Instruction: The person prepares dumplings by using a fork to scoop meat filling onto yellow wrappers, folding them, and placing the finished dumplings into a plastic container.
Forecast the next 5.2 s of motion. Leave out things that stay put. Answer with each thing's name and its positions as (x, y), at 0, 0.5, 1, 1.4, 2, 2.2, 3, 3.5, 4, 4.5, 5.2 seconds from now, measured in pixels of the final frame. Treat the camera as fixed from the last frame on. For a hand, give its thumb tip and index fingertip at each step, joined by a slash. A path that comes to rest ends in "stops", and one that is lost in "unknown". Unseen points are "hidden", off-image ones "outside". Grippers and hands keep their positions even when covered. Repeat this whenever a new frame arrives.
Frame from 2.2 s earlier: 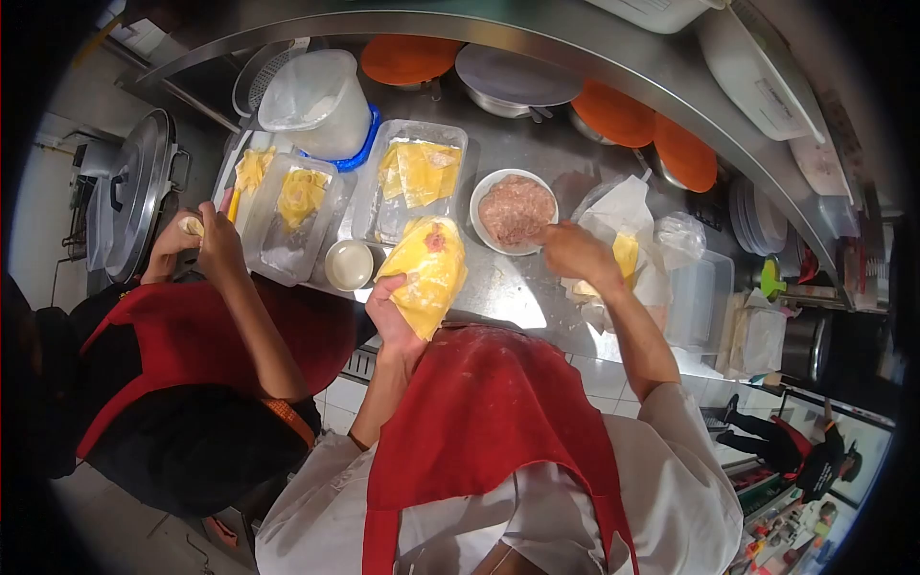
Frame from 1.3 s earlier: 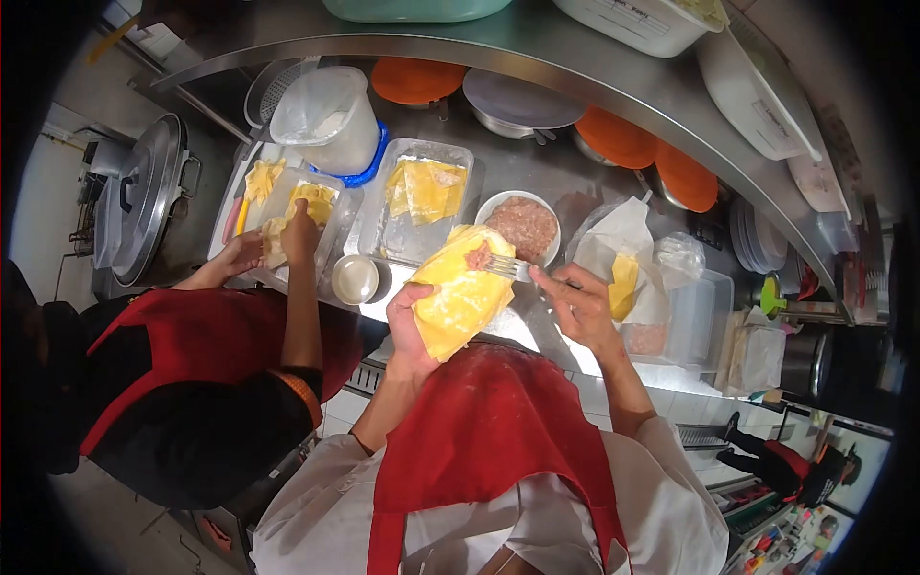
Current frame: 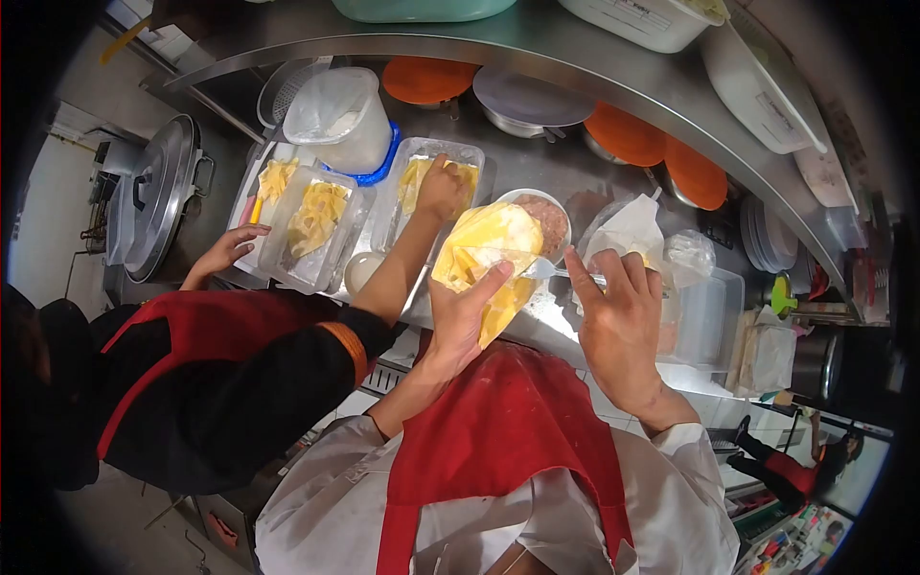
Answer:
metal fork: (555, 270) (517, 255) (454, 257) (432, 210) (526, 197) (549, 248) (547, 264) (545, 256) (561, 258) (542, 268) (524, 262)
stack of yellow wrappers: (487, 264) (479, 280) (457, 297) (422, 279) (412, 291) (428, 290) (485, 290) (485, 290) (481, 285) (494, 287) (470, 285)
folded yellow dumpling: hidden (494, 252) (462, 240) (439, 230) (441, 187) stops
left hand: (510, 265)/(490, 227) (460, 267)/(485, 245) (441, 280)/(466, 258) (399, 286)/(417, 261) (386, 292)/(407, 272) (400, 288)/(421, 273) (472, 270)/(493, 265) (475, 269)/(496, 264) (448, 280)/(483, 260) (449, 281)/(492, 259) (428, 290)/(465, 257)
right hand: (593, 304)/(576, 256) (542, 274)/(535, 250) (475, 273)/(483, 257) (439, 221)/(442, 208) (535, 213)/(525, 201) (572, 271)/(557, 248) (559, 277)/(553, 269) (556, 269)/(546, 265) (581, 275)/(562, 257) (565, 289)/(551, 270) (558, 284)/(537, 259)

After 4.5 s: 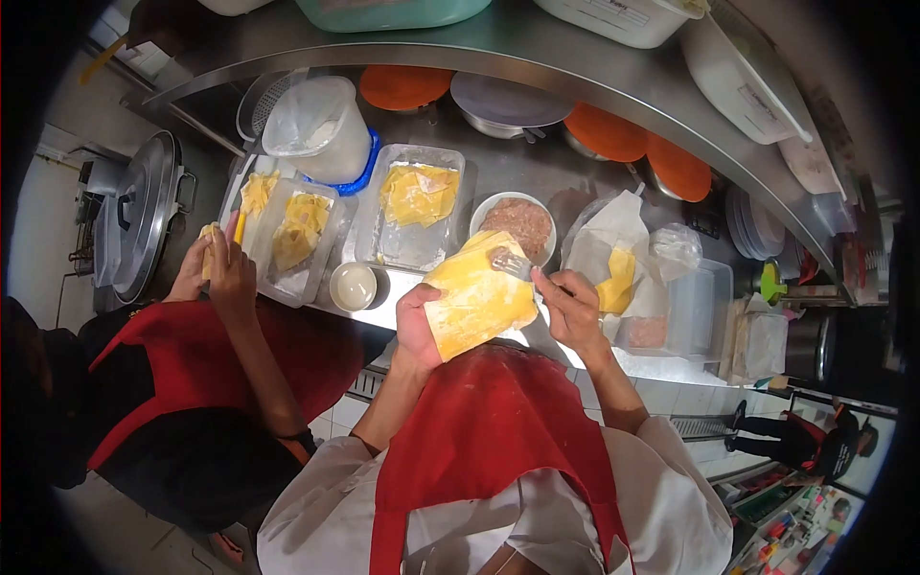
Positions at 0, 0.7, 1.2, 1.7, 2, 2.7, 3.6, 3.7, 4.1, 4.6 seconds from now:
metal fork: (526, 272) (508, 267) (526, 273) (549, 274) (539, 276) (475, 262) (507, 225) (496, 235) (426, 231) (394, 245)
stack of yellow wrappers: (479, 293) (455, 292) (464, 295) (471, 271) (477, 266) (458, 292) (476, 293) (468, 292) (431, 293) (408, 296)
folded yellow dumpling: hidden hidden hidden hidden hidden (467, 247) (491, 263) (485, 260) (443, 258) (407, 268)
left hand: (433, 290)/(475, 265) (413, 301)/(448, 265) (406, 311)/(452, 266) (485, 281)/(465, 231) (505, 268)/(473, 226) (442, 284)/(471, 259) (453, 260)/(484, 255) (447, 258)/(482, 253) (404, 284)/(432, 266) (376, 278)/(404, 256)
right hand: (551, 291)/(536, 273) (543, 287)/(520, 264) (554, 278)/(537, 267) (595, 301)/(568, 259) (579, 305)/(565, 262) (491, 281)/(493, 258) (499, 253)/(515, 243) (498, 270)/(511, 260) (443, 259)/(449, 240) (413, 263)/(416, 243)

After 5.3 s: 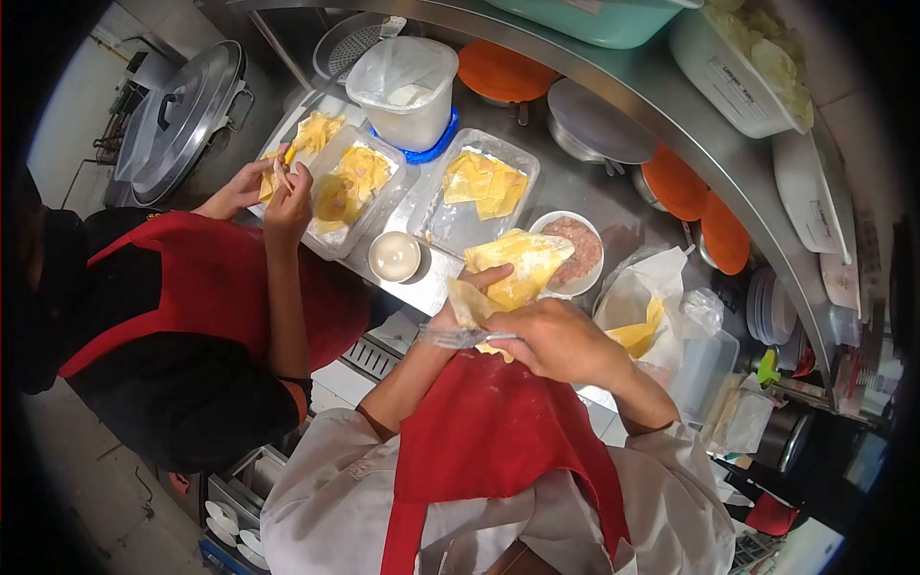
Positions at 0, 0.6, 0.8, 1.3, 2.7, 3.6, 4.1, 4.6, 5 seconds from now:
metal fork: (471, 338) (490, 212) (482, 174) (550, 228) (542, 308) (555, 374) (539, 80) (269, 78) (499, 147)
stack of yellow wrappers: (515, 270) (447, 298) (436, 309) (481, 294) (551, 288) (535, 281) (489, 319) (469, 322) (480, 295)
folded yellow dumpling: (473, 308) (506, 253) (480, 204) (481, 188) stops
torn yellow wrapper scrap: hidden hidden hidden hidden hidden hidden (532, 135) (300, 109) (319, 132)
left hand: (511, 265)/(522, 253) (435, 294)/(441, 278) (410, 304)/(428, 289) (443, 284)/(474, 268) (527, 262)/(560, 263) (510, 250)/(549, 249) (465, 291)/(499, 285) (434, 304)/(468, 296) (433, 276)/(476, 262)
right hand: (504, 344)/(502, 337) (507, 242)/(512, 232) (481, 196)/(483, 186) (535, 263)/(538, 252) (552, 330)/(554, 303) (572, 372)/(572, 358) (527, 120)/(526, 117) (280, 89)/(287, 82) (483, 164)/(499, 166)

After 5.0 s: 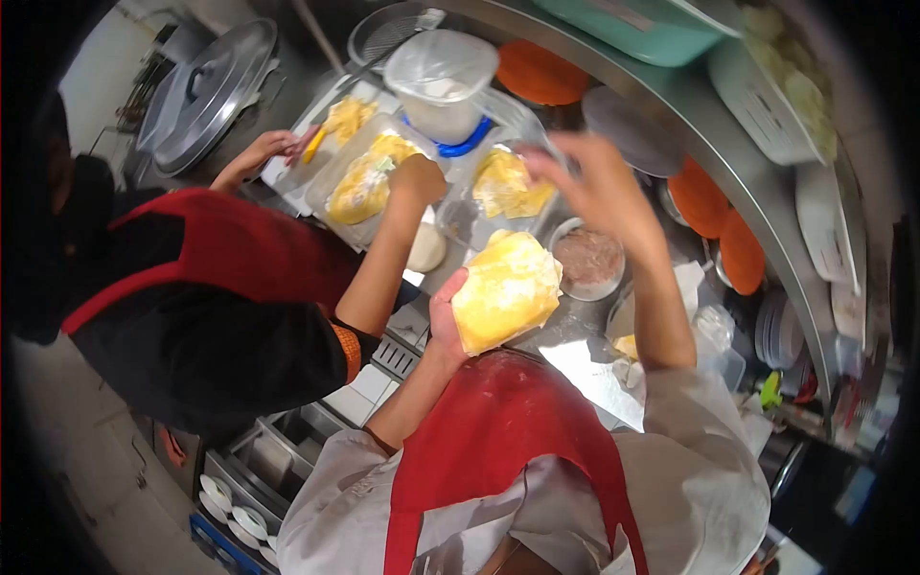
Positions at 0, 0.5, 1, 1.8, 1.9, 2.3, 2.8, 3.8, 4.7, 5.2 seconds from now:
metal fork: (543, 149) (622, 269) (609, 293) (598, 289) (600, 283) (587, 283) (601, 286) (637, 292) (609, 285) (592, 289)
stack of yellow wrappers: (506, 292) (554, 311) (501, 300) (546, 314) (546, 313) (547, 312) (540, 310) (566, 305) (528, 302) (528, 301)
left hand: (461, 269)/(504, 259) (515, 276)/(556, 279) (495, 289)/(512, 285) (544, 290)/(565, 293) (543, 290)/(565, 292) (543, 290)/(566, 292) (534, 290)/(555, 292) (536, 295)/(571, 284) (517, 289)/(538, 282) (517, 288)/(539, 280)
right hand: (528, 165)/(541, 168) (607, 282)/(621, 286) (613, 326)/(621, 299) (606, 304)/(597, 292) (613, 302)/(606, 287) (605, 302)/(594, 290) (612, 306)/(601, 287) (648, 316)/(637, 295) (608, 307)/(605, 292) (596, 307)/(593, 309)

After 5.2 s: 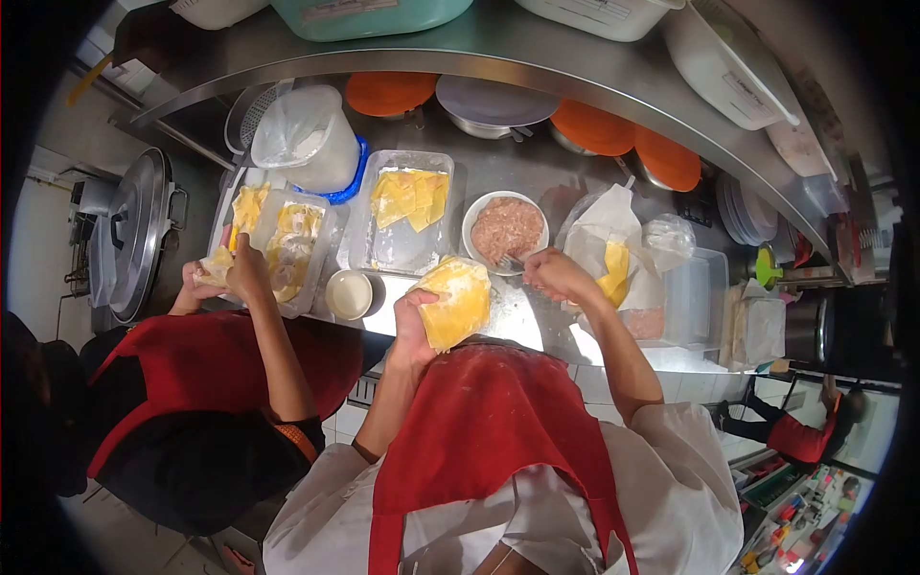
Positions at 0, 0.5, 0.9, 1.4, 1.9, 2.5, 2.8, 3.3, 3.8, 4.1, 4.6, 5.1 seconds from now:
metal fork: (519, 260) (535, 252) (532, 268) (547, 270) (524, 270) (554, 264) (539, 264) (479, 281) (508, 307) (480, 300) (398, 223) (456, 176)
stack of yellow wrappers: (451, 302) (468, 290) (480, 294) (465, 291) (466, 295) (475, 275) (477, 267) (459, 291) (464, 292) (449, 297) (410, 294) (401, 308)
folded yellow dumpling: hidden hidden hidden hidden hidden hidden hidden (469, 248) (473, 258) (459, 260) (411, 242) (407, 203)
left hand: (432, 295)/(457, 277) (426, 302)/(465, 261) (430, 316)/(475, 269) (425, 309)/(469, 266) (417, 318)/(463, 267) (477, 281)/(474, 241) (503, 265)/(481, 231) (441, 275)/(467, 256) (441, 282)/(471, 262) (433, 288)/(459, 267) (379, 298)/(401, 279) (372, 314)/(392, 290)
right hand: (531, 276)/(530, 279) (548, 284)/(540, 260) (542, 282)/(540, 258) (563, 286)/(558, 263) (543, 277)/(537, 263) (584, 290)/(569, 253) (577, 297)/(564, 258) (497, 286)/(495, 253) (504, 273)/(498, 253) (481, 281)/(481, 264) (422, 237)/(417, 220) (462, 190)/(470, 184)

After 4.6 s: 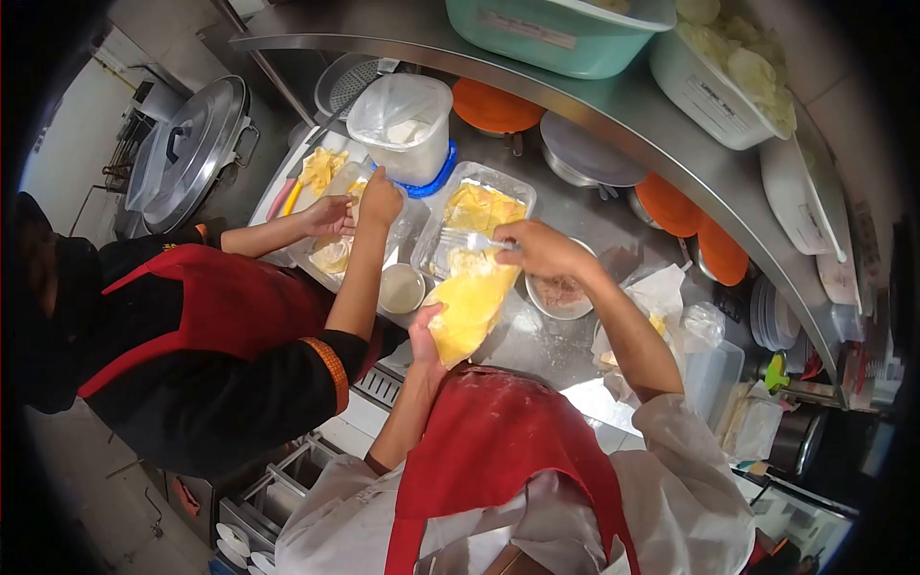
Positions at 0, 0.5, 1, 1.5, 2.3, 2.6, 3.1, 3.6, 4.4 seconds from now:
metal fork: (480, 241) (542, 214) (564, 309) (571, 306) (594, 310) (579, 311) (588, 321) (587, 324) (600, 337)
stack of yellow wrappers: (466, 309) (455, 320) (505, 334) (517, 328) (500, 331) (508, 336) (514, 333) (534, 338) (537, 339)
folded yellow dumpling: (486, 263) (486, 222) (486, 222) hidden hidden hidden hidden hidden hidden
left hand: (437, 304)/(460, 292) (426, 317)/(449, 300) (496, 310)/(520, 311) (506, 302)/(530, 305) (487, 310)/(516, 308) (496, 316)/(521, 317) (493, 318)/(524, 312) (495, 324)/(537, 310) (497, 321)/(541, 312)
right hand: (500, 262)/(498, 244) (545, 229)/(551, 225) (579, 341)/(572, 312) (582, 331)/(579, 314) (610, 334)/(601, 310) (587, 332)/(587, 319) (611, 340)/(596, 324) (610, 363)/(602, 332) (626, 372)/(613, 343)

